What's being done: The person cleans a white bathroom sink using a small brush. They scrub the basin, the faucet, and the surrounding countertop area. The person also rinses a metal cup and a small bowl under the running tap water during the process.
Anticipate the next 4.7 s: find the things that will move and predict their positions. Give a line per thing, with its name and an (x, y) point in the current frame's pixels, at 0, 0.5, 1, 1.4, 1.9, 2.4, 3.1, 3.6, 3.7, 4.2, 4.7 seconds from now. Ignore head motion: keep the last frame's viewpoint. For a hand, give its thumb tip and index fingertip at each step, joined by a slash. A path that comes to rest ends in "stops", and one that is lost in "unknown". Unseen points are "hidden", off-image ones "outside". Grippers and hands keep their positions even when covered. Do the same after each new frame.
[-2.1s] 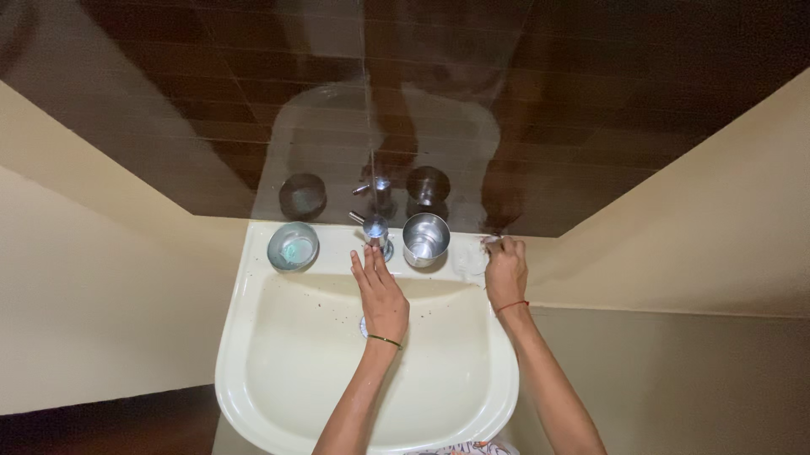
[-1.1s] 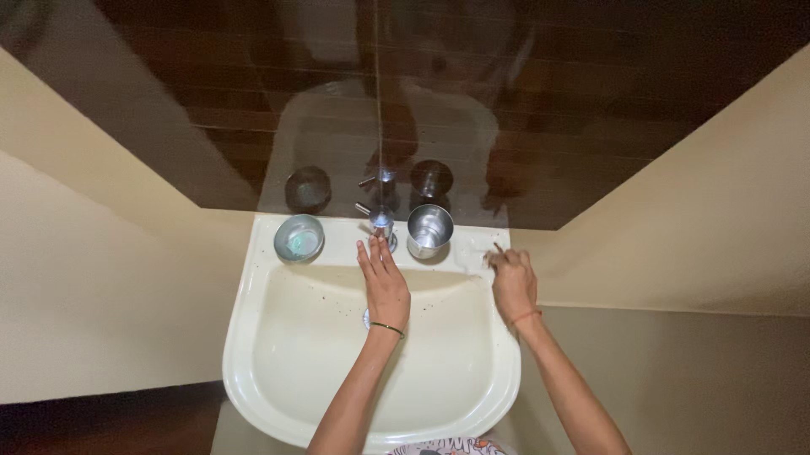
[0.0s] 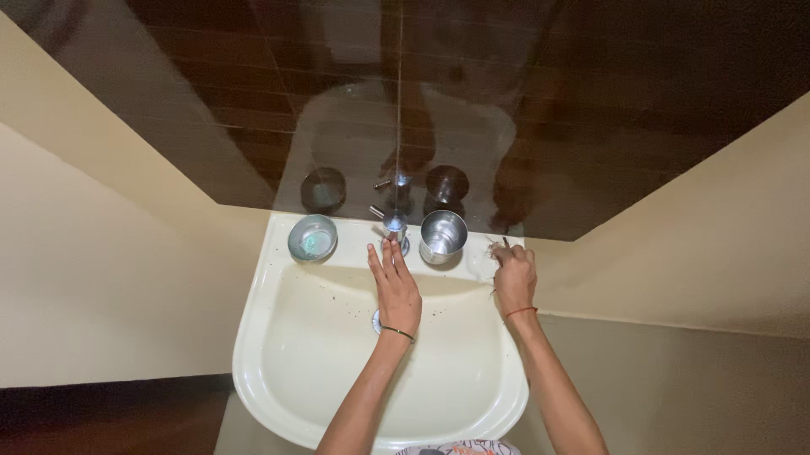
small brown fibre scrubbing brush: (500, 252) (476, 270) (468, 288) (415, 296) (313, 292) (428, 292) (346, 282) (443, 281) (422, 278) (323, 277) (350, 291)
left hand: (399, 283)/(389, 245) (396, 281)/(387, 242) (406, 276)/(390, 242) (385, 278)/(375, 242) (373, 287)/(385, 250) (373, 292)/(386, 259) (372, 291)/(388, 261) (369, 294)/(386, 262) (372, 292)/(388, 263) stops
right hand: (503, 261)/(493, 252) (475, 285)/(470, 271) (471, 285)/(469, 285) (417, 290)/(416, 291) (313, 293)/(311, 288) (426, 296)/(426, 290) (347, 283)/(351, 278) (443, 280)/(447, 275) (418, 279)/(422, 274) (324, 283)/(323, 269) (350, 291)/(343, 279)

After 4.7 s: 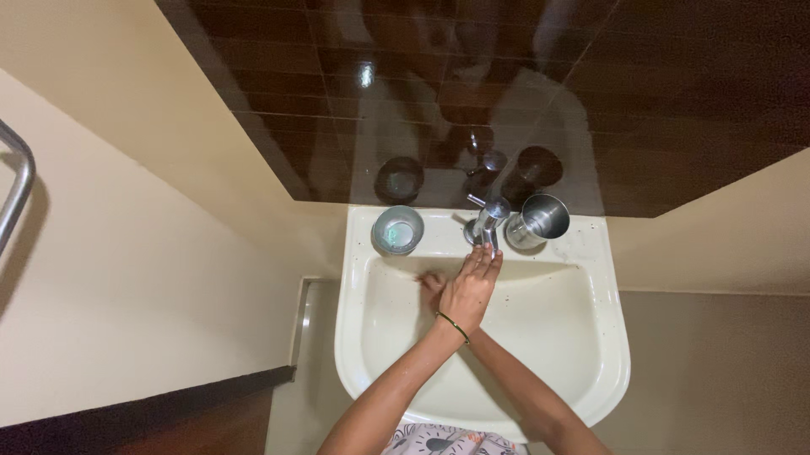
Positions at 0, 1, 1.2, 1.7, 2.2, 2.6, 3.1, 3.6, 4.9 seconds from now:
small brown fibre scrubbing brush: (425, 279) (418, 277) (392, 265) (448, 262) (526, 273) (406, 276) (385, 296) hidden (578, 322)
right hand: (425, 279)/(417, 268) (416, 286)/(419, 271) (389, 285)/(384, 268) (443, 288)/(446, 266) (519, 271)/(524, 271) (432, 280)/(427, 273) (388, 302)/(382, 295) (467, 298)/(467, 281) (573, 343)/(574, 342)

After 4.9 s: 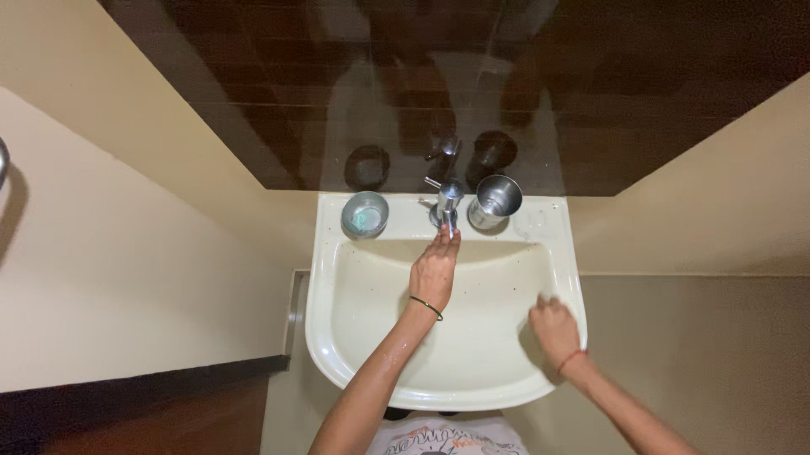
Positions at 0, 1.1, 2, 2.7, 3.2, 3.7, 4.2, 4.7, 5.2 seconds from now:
small brown fibre scrubbing brush: (544, 302) (527, 302) (497, 352) (485, 258) (520, 340) (470, 258) (370, 261) (346, 351) (357, 288)
right hand: (539, 322)/(541, 321) (527, 316)/(528, 315) (500, 349)/(501, 350) (481, 276)/(484, 273) (528, 349)/(533, 345) (469, 274)/(469, 261) (369, 260)/(367, 253) (362, 367)/(353, 359) (354, 293)/(349, 294)

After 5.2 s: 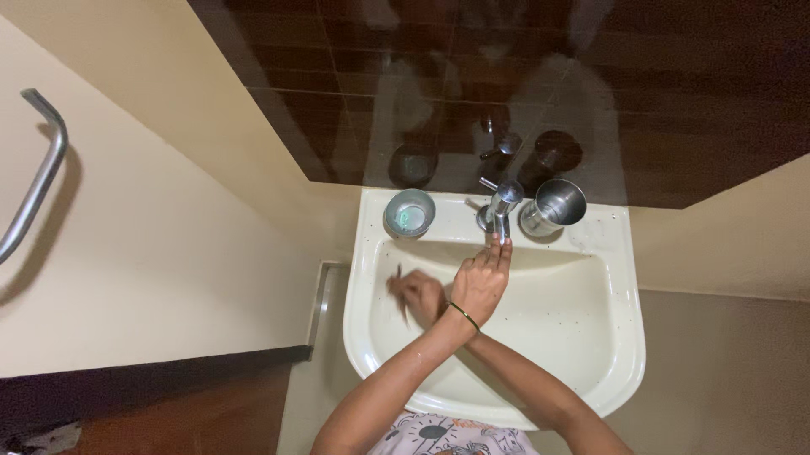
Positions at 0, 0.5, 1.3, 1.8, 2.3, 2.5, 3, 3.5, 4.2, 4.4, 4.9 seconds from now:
small brown fibre scrubbing brush: (399, 291) (445, 378) (464, 382) (439, 266) (499, 386) (515, 366) (535, 317) (551, 274) (523, 375) (549, 297) hidden
left hand: (493, 271)/(502, 239) (500, 249)/(509, 234) stops
right hand: (396, 295)/(390, 295) (441, 375)/(441, 377) (459, 381)/(460, 384) (444, 277)/(443, 274) (494, 383)/(497, 386) (516, 360)/(515, 364) (450, 283)/(445, 267) (545, 295)/(548, 291) (524, 374)/(526, 375) (548, 322)/(545, 313) (430, 313)/(432, 314)

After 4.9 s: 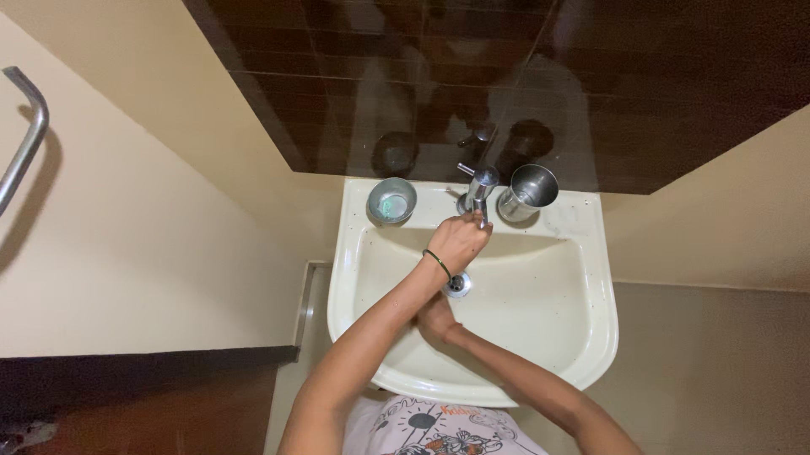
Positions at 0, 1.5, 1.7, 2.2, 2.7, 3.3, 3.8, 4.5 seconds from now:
small brown fibre scrubbing brush: hidden (401, 360) (462, 372) (351, 295) (344, 330) (465, 388) (565, 371) (533, 356)
right hand: (414, 305)/(416, 305) (405, 354)/(402, 356) (463, 370)/(459, 374) (355, 302)/(348, 291) (353, 343)/(345, 335) (476, 403)/(472, 396) (578, 375)/(578, 376) (523, 366)/(535, 367)

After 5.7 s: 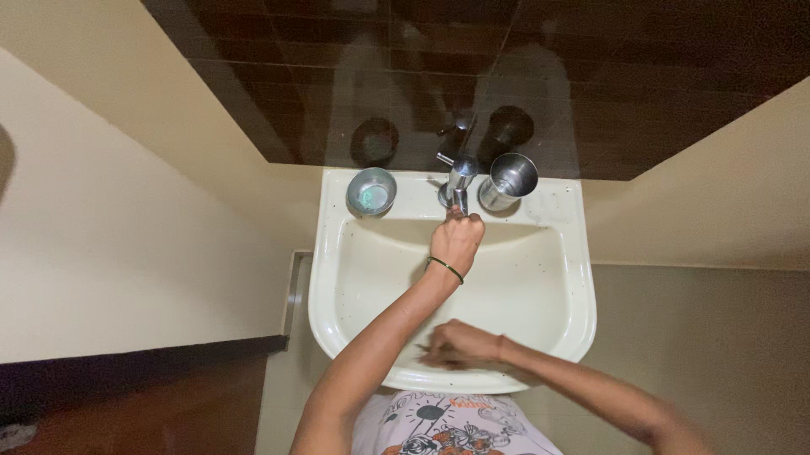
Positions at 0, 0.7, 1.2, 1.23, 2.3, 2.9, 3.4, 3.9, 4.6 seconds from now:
small brown fibre scrubbing brush: (438, 360) (391, 312) (361, 281) (358, 294) (487, 264) (494, 356) (541, 238) (491, 248) (364, 242)
left hand: (464, 228)/(465, 228) (462, 231)/(464, 230) (461, 233)/(464, 229) (461, 232)/(464, 229) (465, 235)/(466, 232) (465, 236)/(466, 233) (463, 232)/(466, 229) (484, 233)/(489, 219) (466, 249)/(477, 240)
right hand: (428, 364)/(442, 362) (462, 268)/(462, 263) (362, 284)/(359, 283) (363, 297)/(361, 295) (482, 279)/(481, 269) (494, 354)/(493, 357) (548, 255)/(543, 244) (487, 260)/(489, 251) (368, 251)/(363, 239)

